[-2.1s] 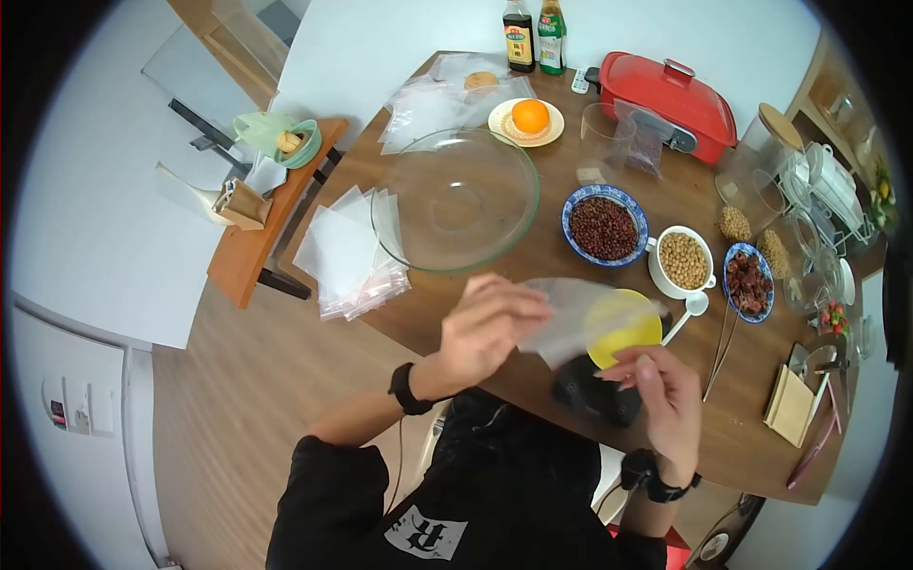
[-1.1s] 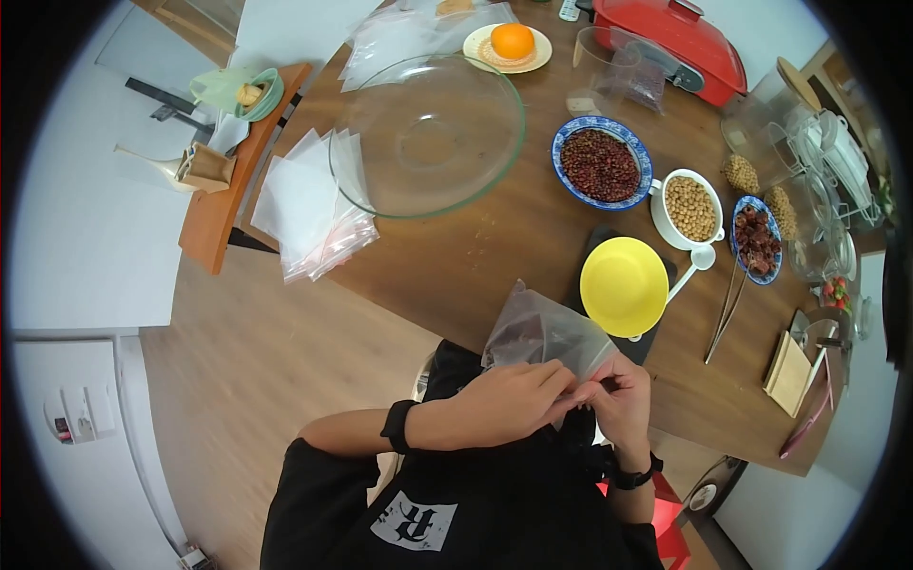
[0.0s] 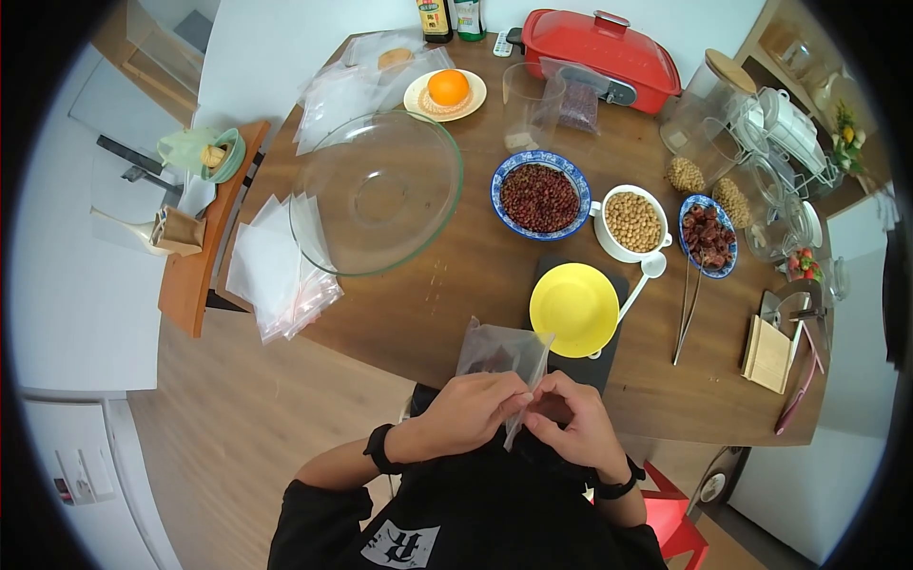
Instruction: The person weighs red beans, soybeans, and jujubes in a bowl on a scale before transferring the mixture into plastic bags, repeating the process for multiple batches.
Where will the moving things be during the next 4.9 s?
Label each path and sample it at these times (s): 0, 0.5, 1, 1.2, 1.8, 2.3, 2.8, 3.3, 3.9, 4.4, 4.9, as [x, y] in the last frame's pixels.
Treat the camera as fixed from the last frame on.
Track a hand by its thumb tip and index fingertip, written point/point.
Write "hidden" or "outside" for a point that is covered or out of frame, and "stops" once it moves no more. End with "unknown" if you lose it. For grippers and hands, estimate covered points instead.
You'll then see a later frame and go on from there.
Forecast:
clear plastic zip bag: [505, 361] [503, 359] [501, 358] [501, 359] [500, 359] [495, 362] [499, 382] [525, 301] [530, 291] [532, 286] [544, 286]
left hand: [524, 399]/[519, 399] [530, 403]/[522, 397] [522, 404]/[504, 394] [514, 410]/[500, 399] [508, 405]/[493, 397] [488, 412]/[478, 420] [426, 340]/[432, 316] [461, 307]/[475, 272] [494, 322]/[487, 252] [498, 318]/[494, 242] [502, 314]/[499, 241]
right hand: [525, 416]/[532, 400] [527, 418]/[532, 401] [521, 407]/[522, 398] [520, 398]/[523, 391] [523, 403]/[533, 399] [510, 384]/[533, 342] [551, 378]/[519, 345] [614, 301]/[602, 277] [599, 324]/[596, 323] [601, 328]/[595, 321] [606, 329]/[595, 324]

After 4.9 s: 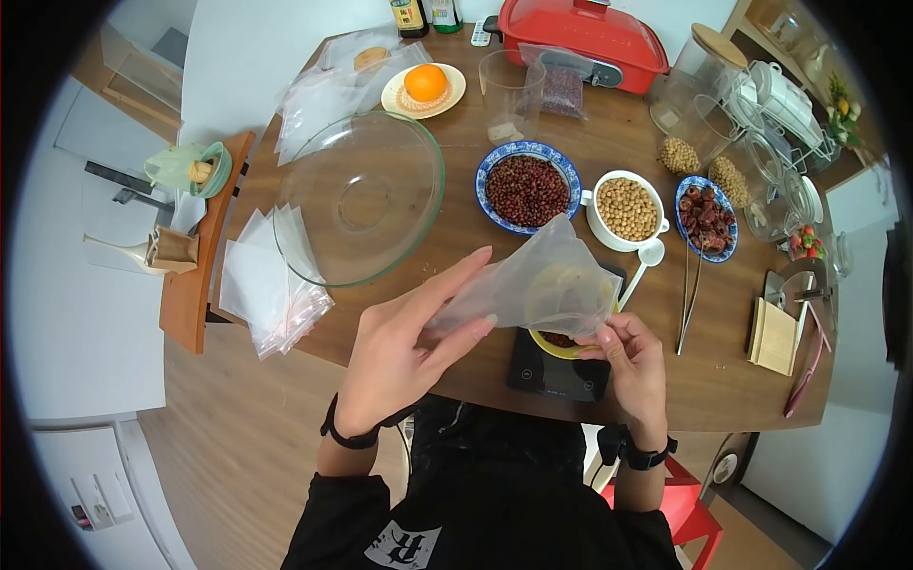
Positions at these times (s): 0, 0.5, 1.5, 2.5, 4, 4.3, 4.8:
clear plastic zip bag: [534, 288] [552, 286] [547, 281] [532, 299] [394, 334] [400, 321] [437, 340]
left hand: [487, 324]/[478, 247] [472, 306]/[484, 260] [456, 318]/[471, 266] [489, 313]/[475, 259] [502, 392]/[496, 381] [489, 391]/[484, 386] [507, 409]/[503, 408]
right hand: [603, 326]/[592, 321] [606, 332]/[594, 326] [624, 327]/[614, 324] [607, 330]/[601, 329] [516, 391]/[529, 379] [511, 398]/[521, 391] [516, 411]/[524, 404]

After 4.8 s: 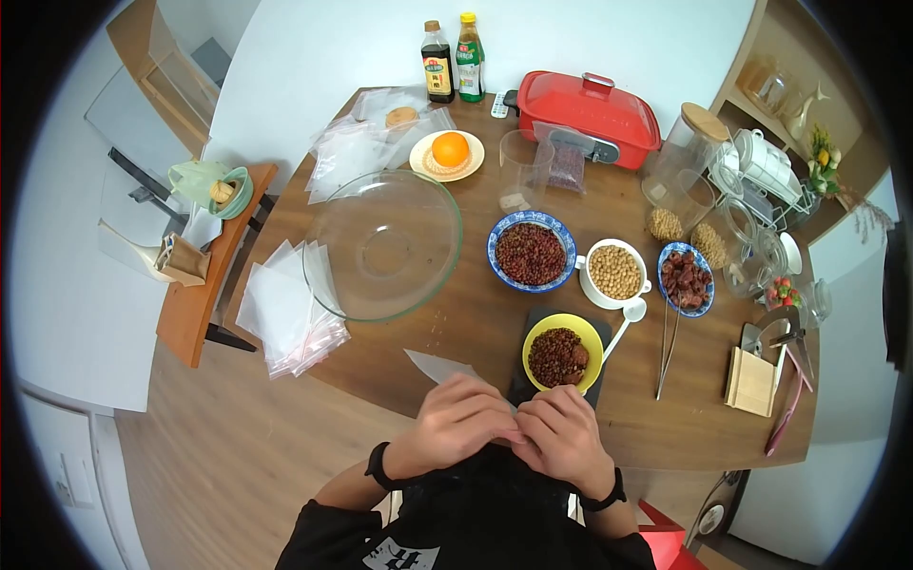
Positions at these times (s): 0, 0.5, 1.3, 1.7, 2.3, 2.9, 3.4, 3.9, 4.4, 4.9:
clear plastic zip bag: [448, 372] [467, 395] [446, 425] [294, 356] [285, 306] [305, 299] stops
left hand: [508, 425]/[506, 422] [472, 418]/[486, 429] [436, 425]/[426, 411] [220, 370]/[219, 366] [308, 336]/[286, 303] [307, 317]/[287, 286] [308, 316]/[288, 289] [316, 311]/[308, 278] [316, 306]/[311, 275] unknown
right hand: [515, 431]/[522, 422] [512, 455]/[523, 455] [507, 471]/[524, 474] [485, 456]/[492, 435] [562, 416]/[567, 411] [604, 362]/[609, 365] [603, 368]/[611, 370] [641, 361]/[649, 361] [639, 346]/[649, 347] [606, 355]/[616, 365]

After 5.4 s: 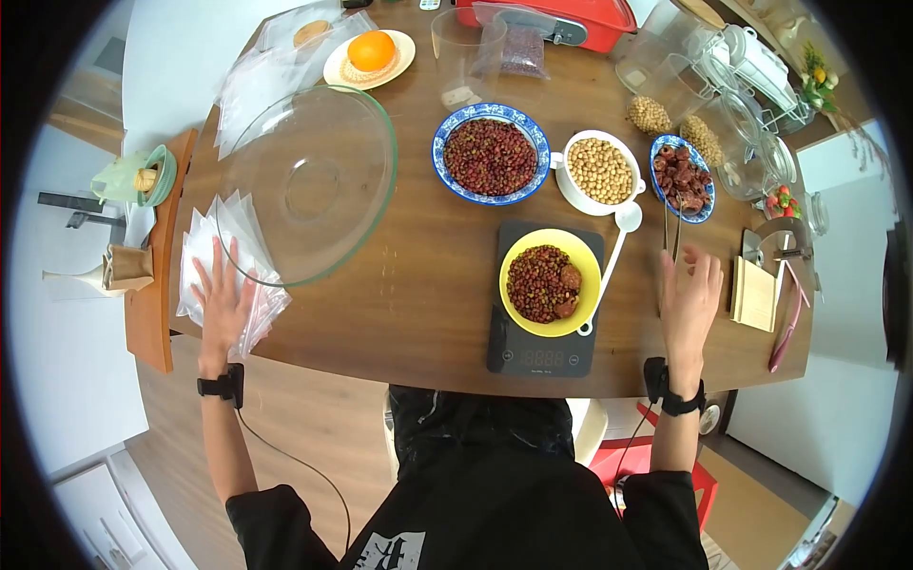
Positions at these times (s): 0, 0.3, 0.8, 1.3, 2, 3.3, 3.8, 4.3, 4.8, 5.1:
metal tweezers: [671, 242] [671, 242] [671, 242] [671, 242] [671, 242] [670, 275] [619, 320] [614, 330] [620, 342] [622, 341]
dried red jujube: [571, 278] [571, 275] [576, 288] [574, 308] [555, 304] [544, 285] [549, 294] [555, 301] [559, 309] [561, 310]
right hand: [665, 259]/[682, 251] [581, 288]/[584, 273] [577, 301]/[590, 281] [567, 326]/[576, 297] [564, 320]/[561, 298] [681, 304]/[690, 288] [649, 354]/[659, 336] [648, 361]/[664, 342] [660, 371]/[675, 348] [665, 369]/[680, 347]

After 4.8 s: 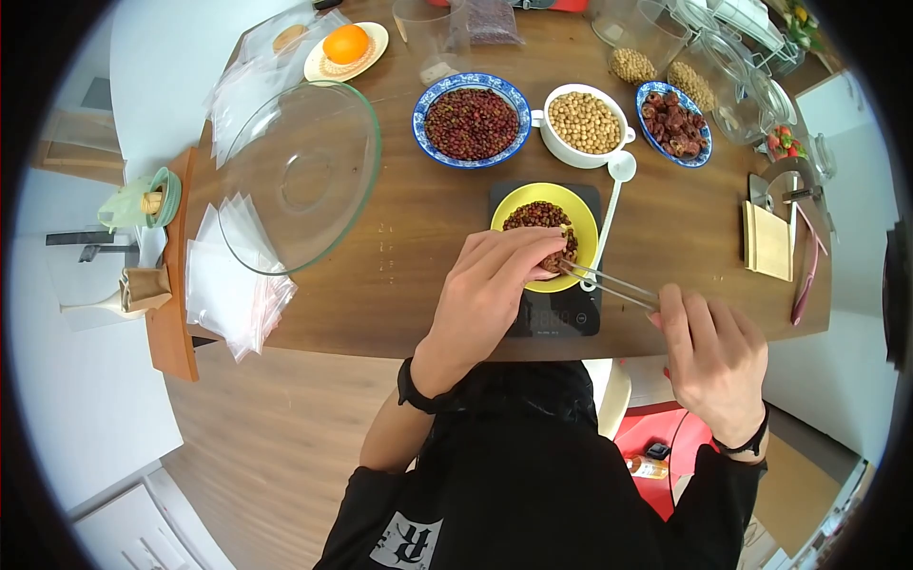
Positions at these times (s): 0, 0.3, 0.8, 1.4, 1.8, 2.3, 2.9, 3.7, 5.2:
left hand: [540, 269]/[556, 238] [542, 270]/[557, 239] [547, 262]/[549, 249] [550, 268]/[551, 240] [544, 264]/[538, 231] stops
right hand: [663, 315]/[674, 286] [668, 311]/[680, 284] [673, 305]/[686, 277] [671, 308]/[682, 283] [677, 310]/[689, 292] [672, 312]/[686, 290] [664, 309]/[680, 282] [660, 314]/[677, 284] [635, 313]/[653, 290]

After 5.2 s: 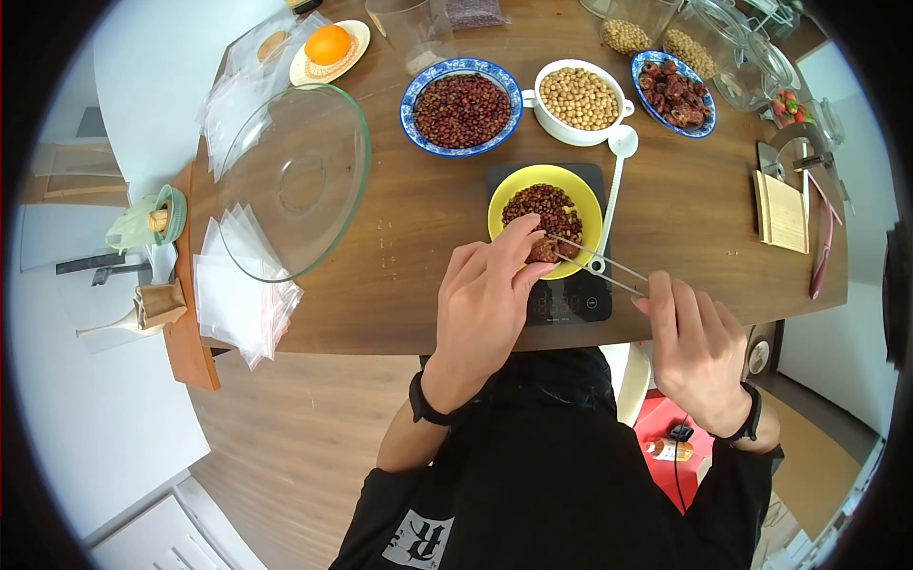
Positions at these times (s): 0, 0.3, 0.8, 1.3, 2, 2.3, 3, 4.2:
metal tweezers: [603, 268] [603, 266] [622, 248] [612, 256] [680, 269] [685, 278] [672, 272] [618, 255]
dried red jujube: [544, 251] [542, 253] [525, 253] [520, 244] [667, 91] hidden hidden hidden
left hand: [545, 263]/[530, 218] [546, 268]/[526, 222] [531, 265]/[510, 217] [522, 260]/[514, 226] [676, 117]/[646, 103] [627, 97]/[603, 88] [574, 260]/[577, 236] [560, 251]/[558, 223]
right hand: [643, 298]/[661, 272] [641, 300]/[659, 271] [657, 288]/[672, 262] [651, 287]/[659, 261] [706, 298]/[703, 293] [710, 308]/[701, 302] [699, 302]/[692, 295] [648, 289]/[662, 272]

